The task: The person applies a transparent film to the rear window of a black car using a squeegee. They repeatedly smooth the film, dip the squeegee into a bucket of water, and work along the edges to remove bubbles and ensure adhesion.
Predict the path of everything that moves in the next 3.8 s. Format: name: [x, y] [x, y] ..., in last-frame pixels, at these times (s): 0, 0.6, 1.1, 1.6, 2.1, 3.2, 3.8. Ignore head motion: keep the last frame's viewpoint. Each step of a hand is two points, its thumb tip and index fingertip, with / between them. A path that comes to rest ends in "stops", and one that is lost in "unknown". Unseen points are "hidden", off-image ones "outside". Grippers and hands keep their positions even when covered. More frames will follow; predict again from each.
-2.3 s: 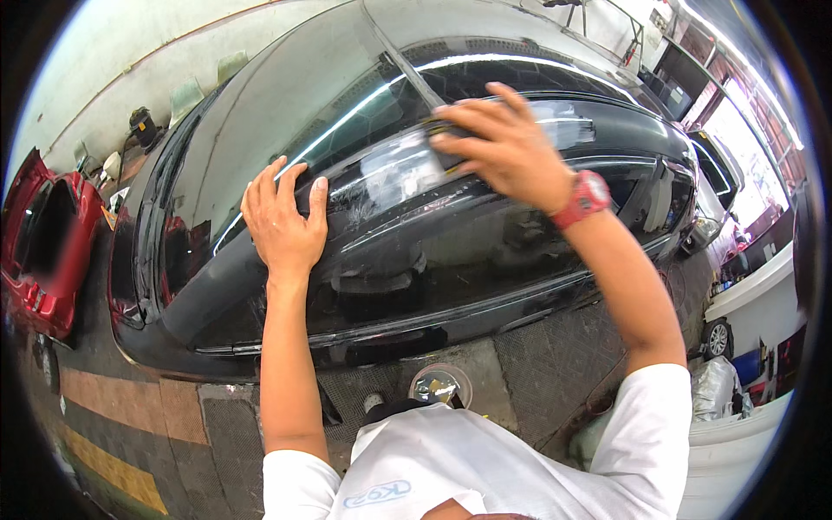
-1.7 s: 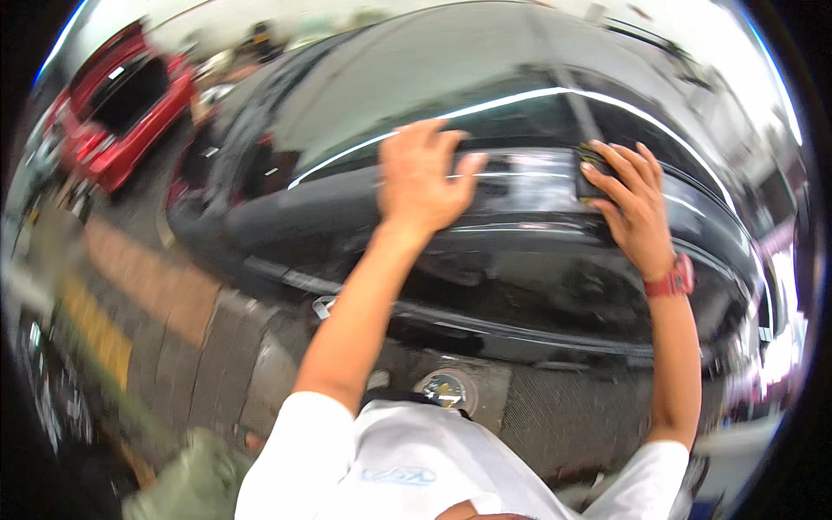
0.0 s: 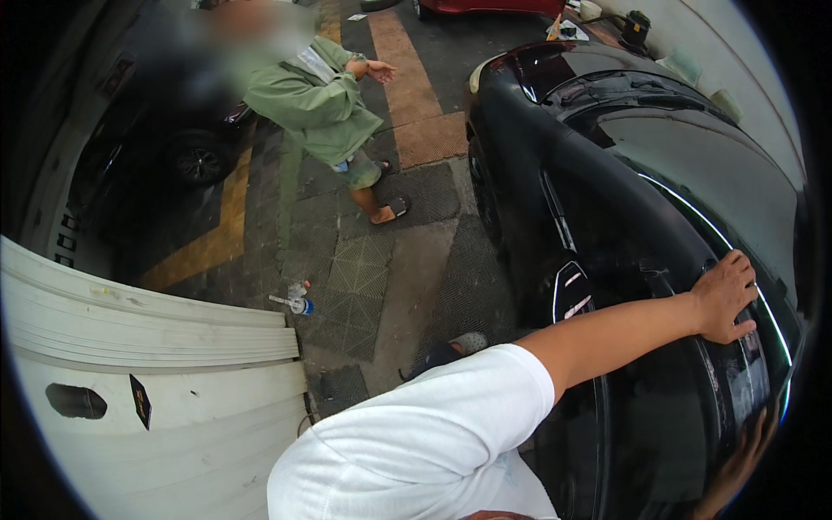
black and yellow sanding block wrapped in sandpaper: hidden hidden [752, 416] hidden hidden [661, 482] [714, 456]
left hand: [748, 327]/[748, 292] [747, 323]/[749, 292] [747, 335]/[751, 309] [740, 289]/[742, 271] [741, 288]/[742, 272] [628, 465]/[647, 452] [692, 459]/[712, 449]

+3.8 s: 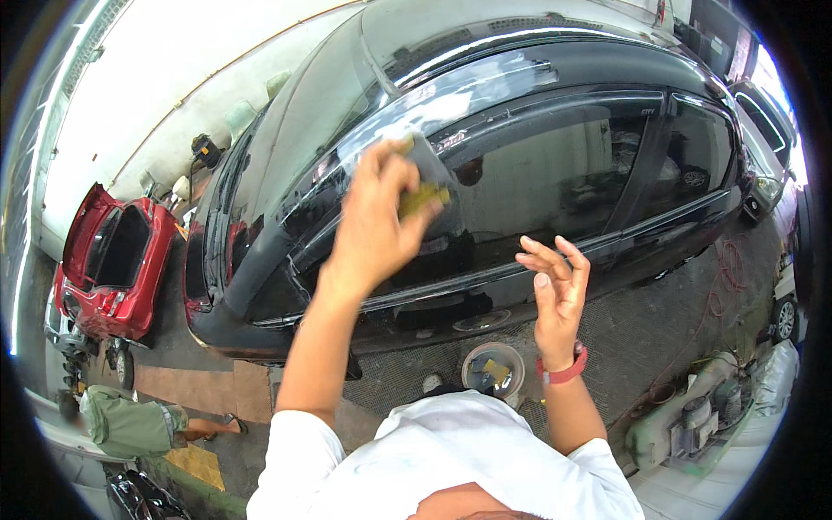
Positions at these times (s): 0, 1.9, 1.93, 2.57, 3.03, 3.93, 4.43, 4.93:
black and yellow sanding block wrapped in sandpaper: [421, 177] [366, 160] [369, 156] [372, 150] [361, 157] [392, 119] [404, 107] [452, 91]
left hand: [429, 205]/[403, 189] [374, 169]/[390, 138] [371, 173]/[385, 141] [374, 166]/[390, 136] [357, 176]/[372, 145] [388, 141]/[404, 110] [401, 128]/[415, 99] [449, 112]/[465, 82]
right hand: [532, 275]/[543, 241] [556, 351]/[554, 349] [557, 351]/[555, 349] [556, 351]/[554, 349] [566, 355]/[564, 353] [557, 352]/[556, 350] stops

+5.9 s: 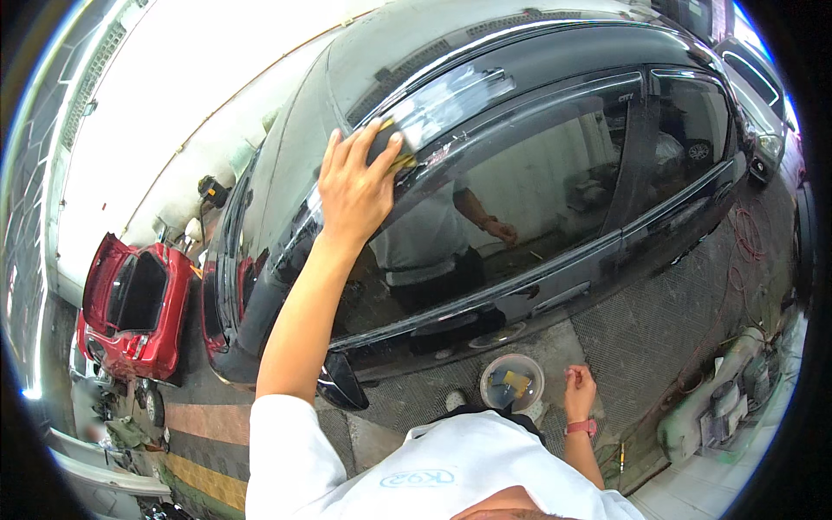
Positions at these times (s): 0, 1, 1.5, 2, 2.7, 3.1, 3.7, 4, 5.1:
black and yellow sanding block wrapped in sandpaper: [389, 146] [403, 134] [364, 162] [454, 279] [478, 336] [523, 336] [495, 331] [482, 335] [481, 349]
left hand: [391, 168]/[401, 137] [404, 156]/[415, 123] [366, 180]/[373, 149] [466, 299]/[450, 263] [444, 336]/[446, 311] [520, 330]/[509, 318] [467, 338]/[483, 323] [451, 340]/[467, 324] [459, 355]/[443, 331]
right hand: [571, 372]/[570, 369] [573, 375]/[571, 371] [574, 373]/[574, 370] [500, 338]/[505, 320] [475, 340]/[486, 322] [531, 321]/[519, 321] [490, 370]/[491, 311] [478, 366]/[478, 315] [493, 338]/[476, 335]

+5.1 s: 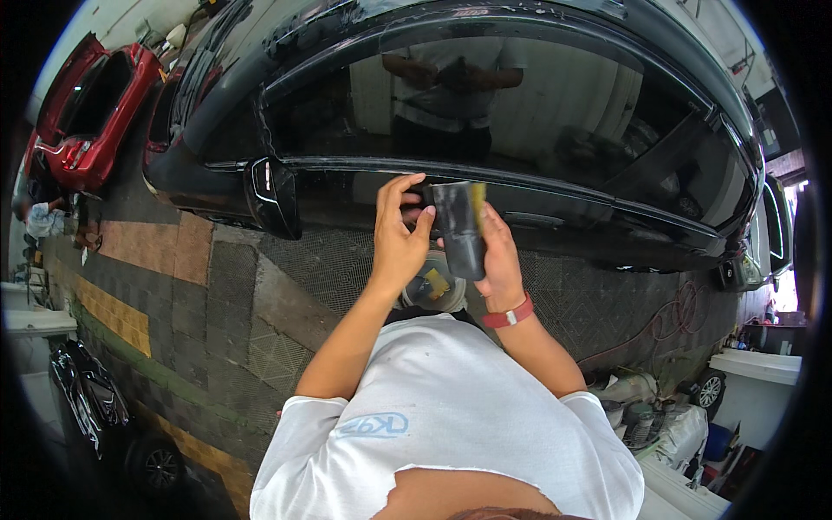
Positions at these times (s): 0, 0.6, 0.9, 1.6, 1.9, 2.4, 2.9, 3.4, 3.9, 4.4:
black and yellow sanding block wrapped in sandpaper: [456, 217] [457, 217] [466, 205] outside outside outside outside outside outside outside
left hand: [428, 214]/[424, 180] [425, 210]/[438, 182] [450, 208]/[442, 172] outside outside outside outside outside stops
right hand: [477, 210]/[457, 200] [450, 230]/[466, 198] [453, 226]/[468, 192] outside [553, 2]/outside outside outside outside outside [560, 5]/outside

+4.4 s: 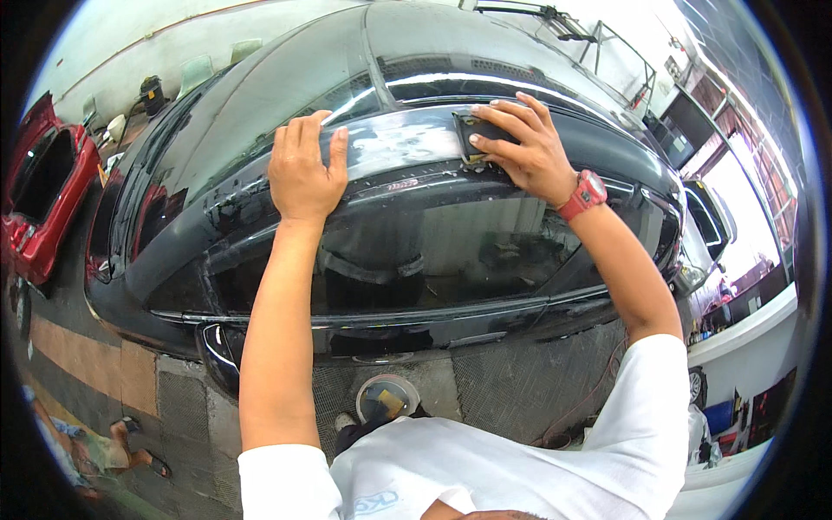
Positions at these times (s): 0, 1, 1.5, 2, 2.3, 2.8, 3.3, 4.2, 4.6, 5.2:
black and yellow sanding block wrapped in sandpaper: [480, 139] [471, 143] [461, 148] [432, 137] [420, 127] [457, 125] [481, 123] [500, 202] [433, 335] [437, 122]
left hand: [338, 128]/[325, 113] [342, 132]/[328, 119] [339, 131]/[329, 116] [334, 133]/[321, 119] [339, 132]/[328, 118] [333, 130]/[324, 117] [342, 131]/[332, 118] [336, 169]/[326, 143] [437, 340]/[418, 336] [434, 149]/[449, 112]
right hand: [493, 151]/[473, 141] [487, 150]/[465, 145] [476, 161]/[453, 154] [454, 148]/[428, 141] [440, 144]/[417, 133] [473, 138]/[448, 130] [494, 136]/[472, 126] [484, 230]/[504, 203] [448, 363]/[463, 333] [455, 371]/[456, 359]

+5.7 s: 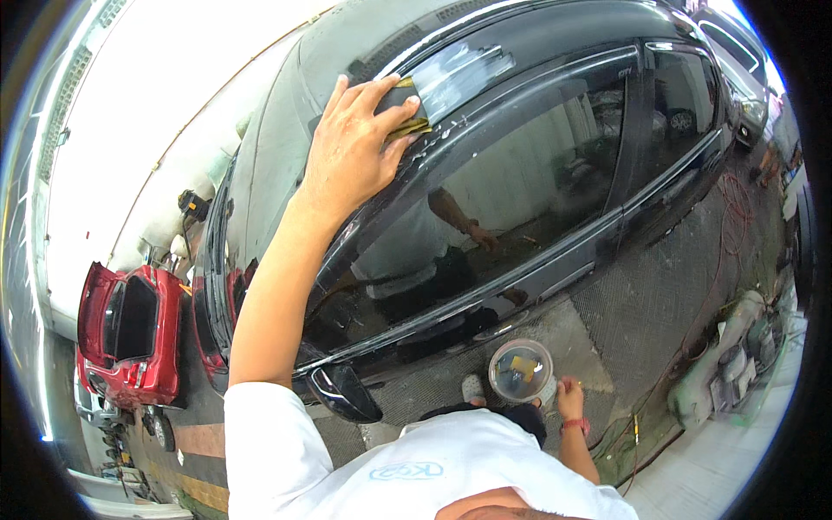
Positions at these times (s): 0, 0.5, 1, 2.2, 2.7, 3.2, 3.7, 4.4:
black and yellow sanding block wrapped in sandpaper: [402, 109] [402, 107] [355, 142] [376, 133] [402, 117] [381, 148] [409, 115] [371, 126]
left hand: [406, 132]/[417, 101] [402, 138]/[409, 106] [370, 160]/[374, 128] [385, 151]/[393, 119] [401, 147]/[407, 117] [390, 163]/[396, 134] [410, 142]/[417, 110] [384, 145]/[385, 116]

